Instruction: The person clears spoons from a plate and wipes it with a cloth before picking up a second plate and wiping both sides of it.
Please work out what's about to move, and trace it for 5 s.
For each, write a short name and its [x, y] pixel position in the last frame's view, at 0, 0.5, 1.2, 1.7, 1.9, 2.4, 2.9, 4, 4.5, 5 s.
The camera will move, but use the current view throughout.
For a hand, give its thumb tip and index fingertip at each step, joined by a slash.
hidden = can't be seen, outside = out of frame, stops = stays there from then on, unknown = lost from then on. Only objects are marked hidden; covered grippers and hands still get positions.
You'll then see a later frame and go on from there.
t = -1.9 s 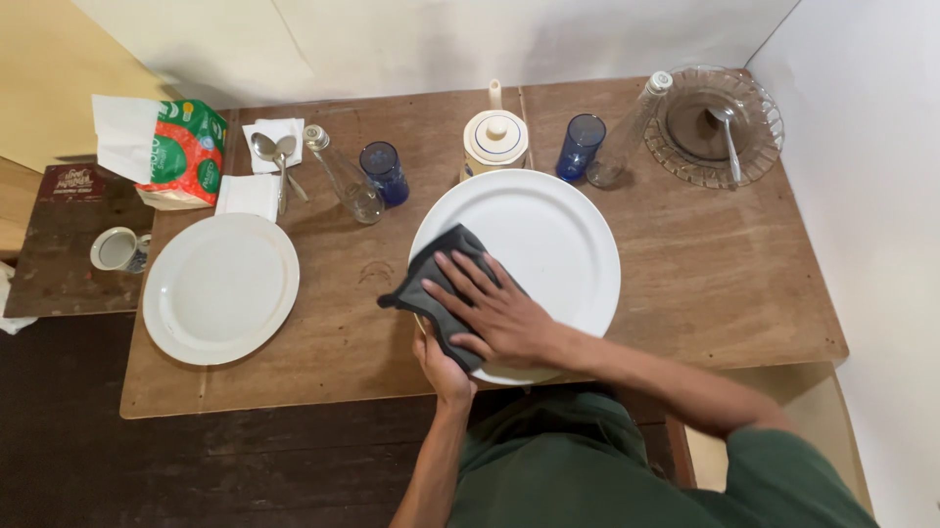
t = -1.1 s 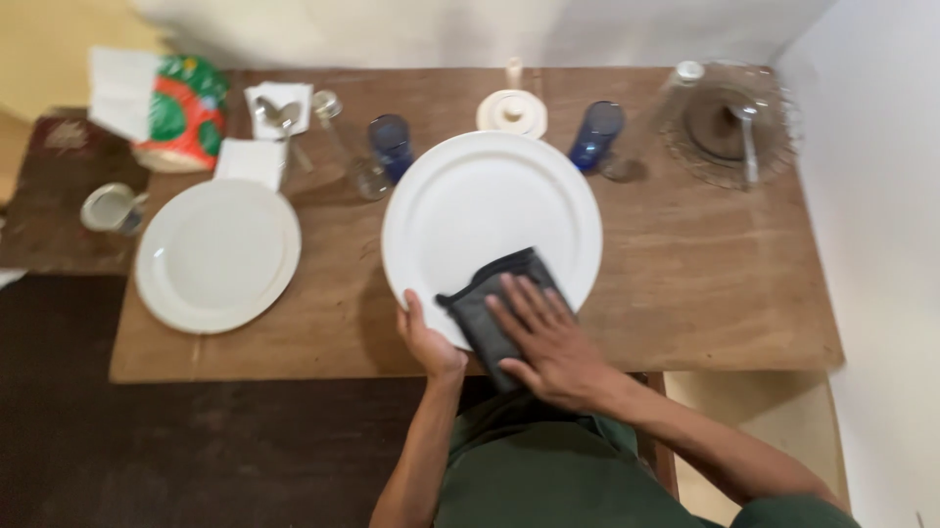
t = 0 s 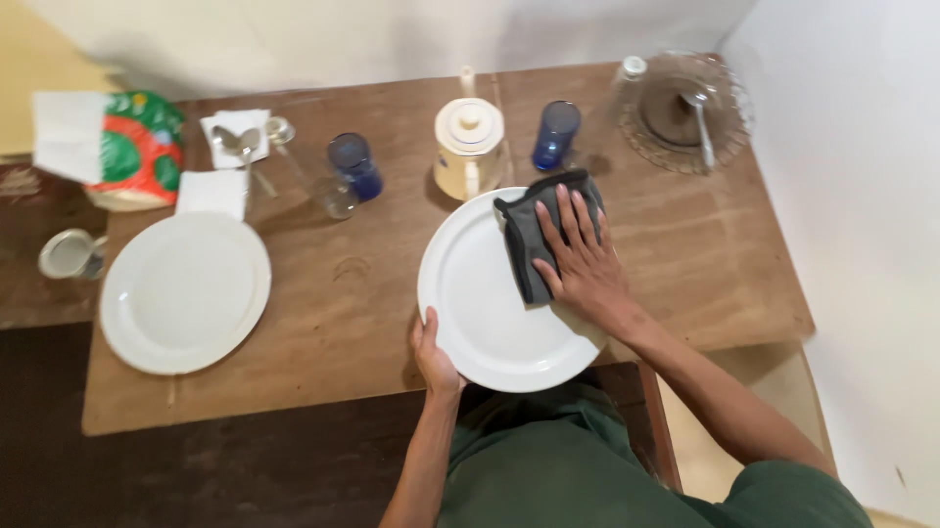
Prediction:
large round white plate: [517, 289] [491, 275] [506, 297] [511, 282] [496, 260] [492, 265] [505, 295] [500, 270] [490, 272] [502, 236]
dark grey cloth: [549, 235] [487, 327] [460, 229] [567, 218] [574, 242] [565, 246] [555, 230] [575, 252] [561, 233] [572, 282]
left hand: [429, 309]/[442, 287] [408, 318]/[418, 297] [410, 326]/[424, 303] [414, 305]/[431, 283] [401, 299]/[414, 274] [395, 300]/[408, 278] [405, 303]/[422, 293] [405, 271]/[411, 254] [406, 284]/[416, 275] [430, 274]/[433, 261]
right hand: [536, 265]/[542, 206] [486, 365]/[474, 307] [460, 257]/[450, 193] [577, 205]/[569, 200] [593, 234]/[582, 231] [574, 222]/[567, 220] [557, 216]/[548, 214] [589, 233]/[570, 234] [575, 221]/[560, 221] [579, 280]/[570, 265]

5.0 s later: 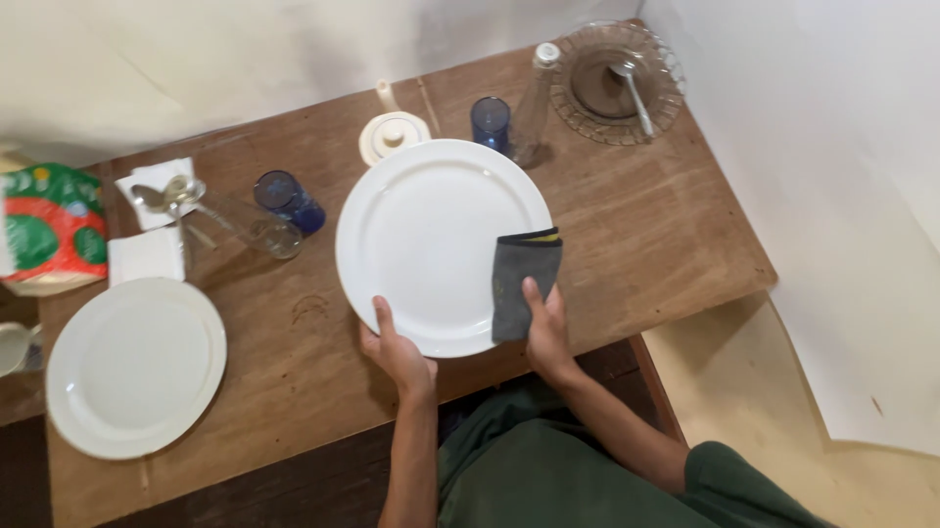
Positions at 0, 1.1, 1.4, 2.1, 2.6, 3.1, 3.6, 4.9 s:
large round white plate: [445, 248] [486, 310] [488, 316] [491, 302] [494, 296] [480, 272] [464, 280] [424, 265]
dark grey cloth: [524, 282] [545, 268] [546, 274] [552, 268] [560, 267] [554, 253] [482, 254] [484, 285]
cream teapot with blue flowers: [395, 141] [405, 158] [418, 161] [415, 148] [361, 166] stops
left hand: [375, 300]/[379, 284] [452, 160]/[376, 120] [456, 155]/[383, 127] [442, 162]/[396, 92] [435, 156]/[385, 73] [395, 302]/[405, 292] [378, 317]/[395, 295] [348, 321]/[362, 292]
right hand: [529, 280]/[521, 265] [551, 253]/[542, 258] [552, 256]/[542, 262] [558, 252]/[548, 256] [566, 251]/[554, 252] [562, 235]/[546, 238] [489, 304]/[478, 257] [492, 321]/[479, 265]

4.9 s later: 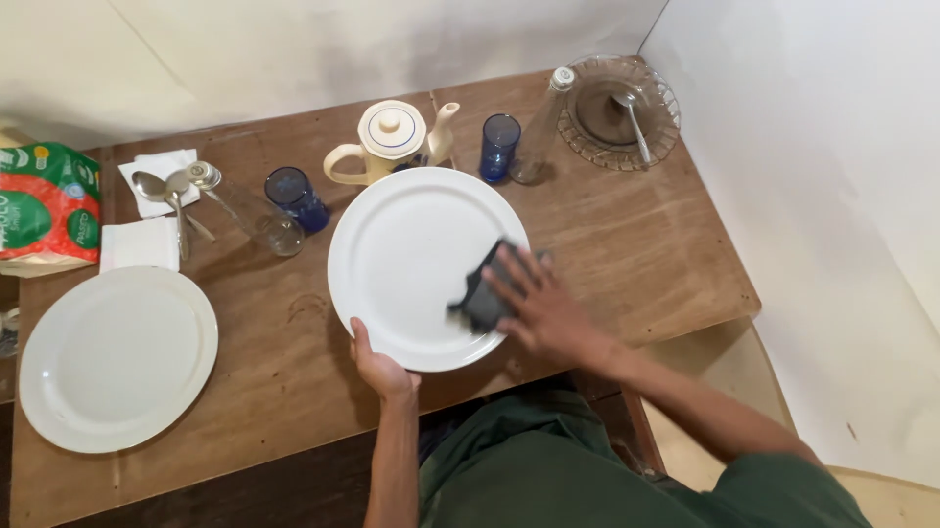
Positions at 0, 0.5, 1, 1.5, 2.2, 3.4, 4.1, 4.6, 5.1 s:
large round white plate: [429, 268] [458, 285] [447, 289] [429, 273] [456, 305] [434, 287] [423, 264] [451, 296] [439, 278]
dark grey cloth: [491, 289] [406, 324] [413, 225] [529, 250] [511, 208] [507, 194] [532, 264] [498, 197] [534, 242]
left hand: [353, 323]/[366, 294] [364, 337]/[380, 311] [349, 339]/[370, 309] [348, 331]/[361, 297] [362, 330]/[380, 314] [339, 330]/[356, 309] [345, 327]/[353, 300] [351, 323]/[367, 308] [351, 323]/[368, 301]
right hand: [497, 325]/[486, 269] [412, 369]/[372, 324] [417, 265]/[393, 206] [527, 267]/[516, 260] [510, 217]/[502, 218] [506, 206]/[493, 207] [512, 279]/[530, 251] [508, 202]/[490, 190] [530, 253]/[536, 226]

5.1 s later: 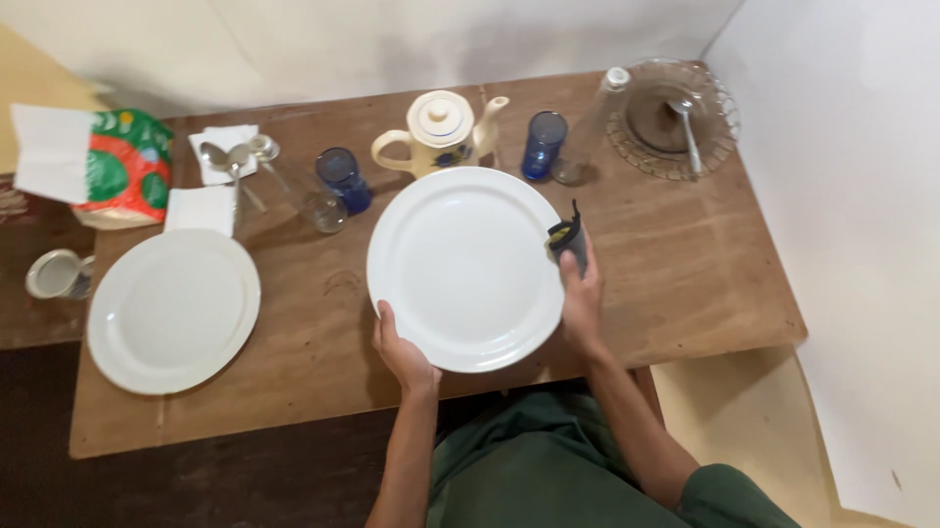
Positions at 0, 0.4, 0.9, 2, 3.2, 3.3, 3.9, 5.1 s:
large round white plate: [468, 268] [460, 262] [471, 303] [471, 272] [493, 279] [491, 280] [516, 256] [490, 268]
dark grey cloth: [568, 242] [564, 253] [514, 201] [467, 284] [528, 224] [509, 211] [443, 304] [479, 202]
left hand: [379, 303]/[398, 283] [375, 308]/[390, 284] [368, 314]/[389, 299] [378, 302]/[396, 281] [577, 283]/[577, 213] [568, 265]/[561, 192] [504, 369]/[460, 286] [551, 257]/[512, 175]
right hand: [562, 253]/[572, 226] [548, 268]/[569, 240] [516, 224]/[505, 198] [572, 247]/[556, 232] [597, 267]/[559, 253] [595, 268]/[556, 254] [609, 257]/[572, 238] [594, 257]/[551, 245]

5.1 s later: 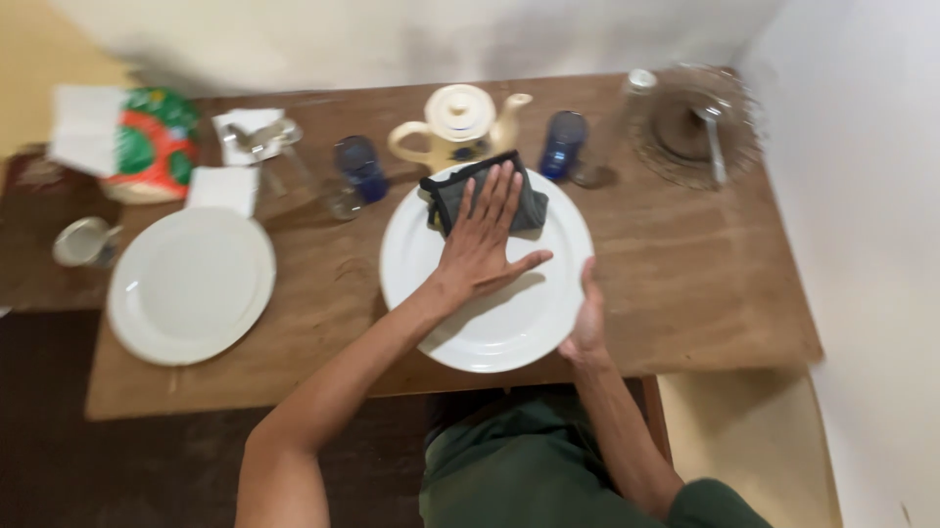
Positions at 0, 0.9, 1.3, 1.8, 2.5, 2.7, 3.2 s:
large round white plate: [488, 265] [490, 256] [468, 272] [503, 252] [445, 292] [449, 293] [499, 262]
dark grey cloth: [482, 198] [544, 287] [476, 187] [414, 243] [505, 210] [487, 203] [424, 216]
left hand: [548, 259]/[515, 173] [585, 372]/[582, 268] [526, 217]/[518, 155] [420, 249]/[386, 232] [568, 254]/[541, 229] [550, 231]/[517, 209] [436, 207]/[408, 192]
right hand: [592, 261]/[551, 246] [613, 261]/[554, 253] [574, 263]/[539, 250] [588, 258]/[556, 235] [549, 265]/[521, 253] [548, 261]/[517, 256] [591, 258]/[559, 235]

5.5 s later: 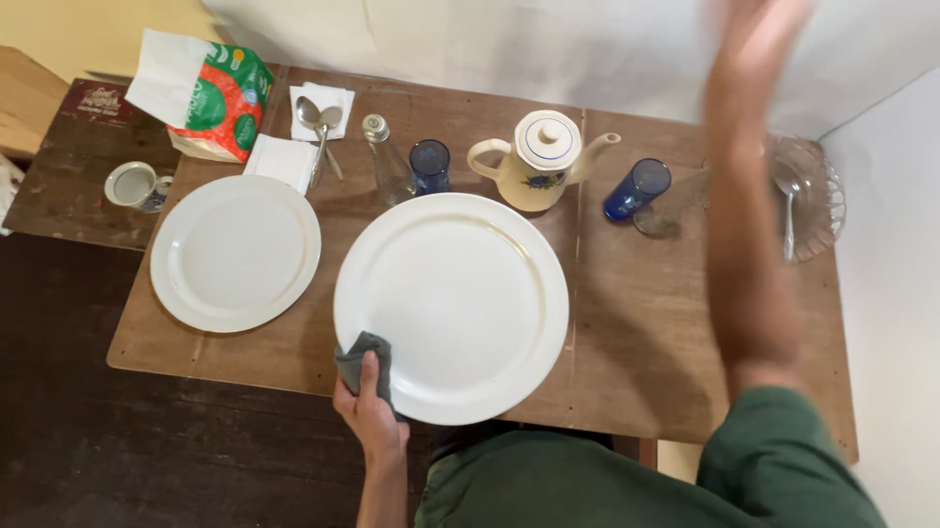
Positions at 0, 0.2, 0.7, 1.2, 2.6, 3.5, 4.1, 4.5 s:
large round white plate: [451, 308] [485, 302] [572, 304] [594, 324] [653, 304] stops
dark grey cloth: [364, 367] [395, 350] [499, 349] [649, 302] [579, 278] [687, 326] [656, 255] [647, 353]
left hand: [368, 353]/[366, 338] [399, 340]/[399, 327] [552, 349]/[532, 300] [686, 342]/[708, 293] [597, 275]/[574, 255] [588, 287]/[573, 250] [569, 283]/[569, 251] [567, 284]/[567, 252]

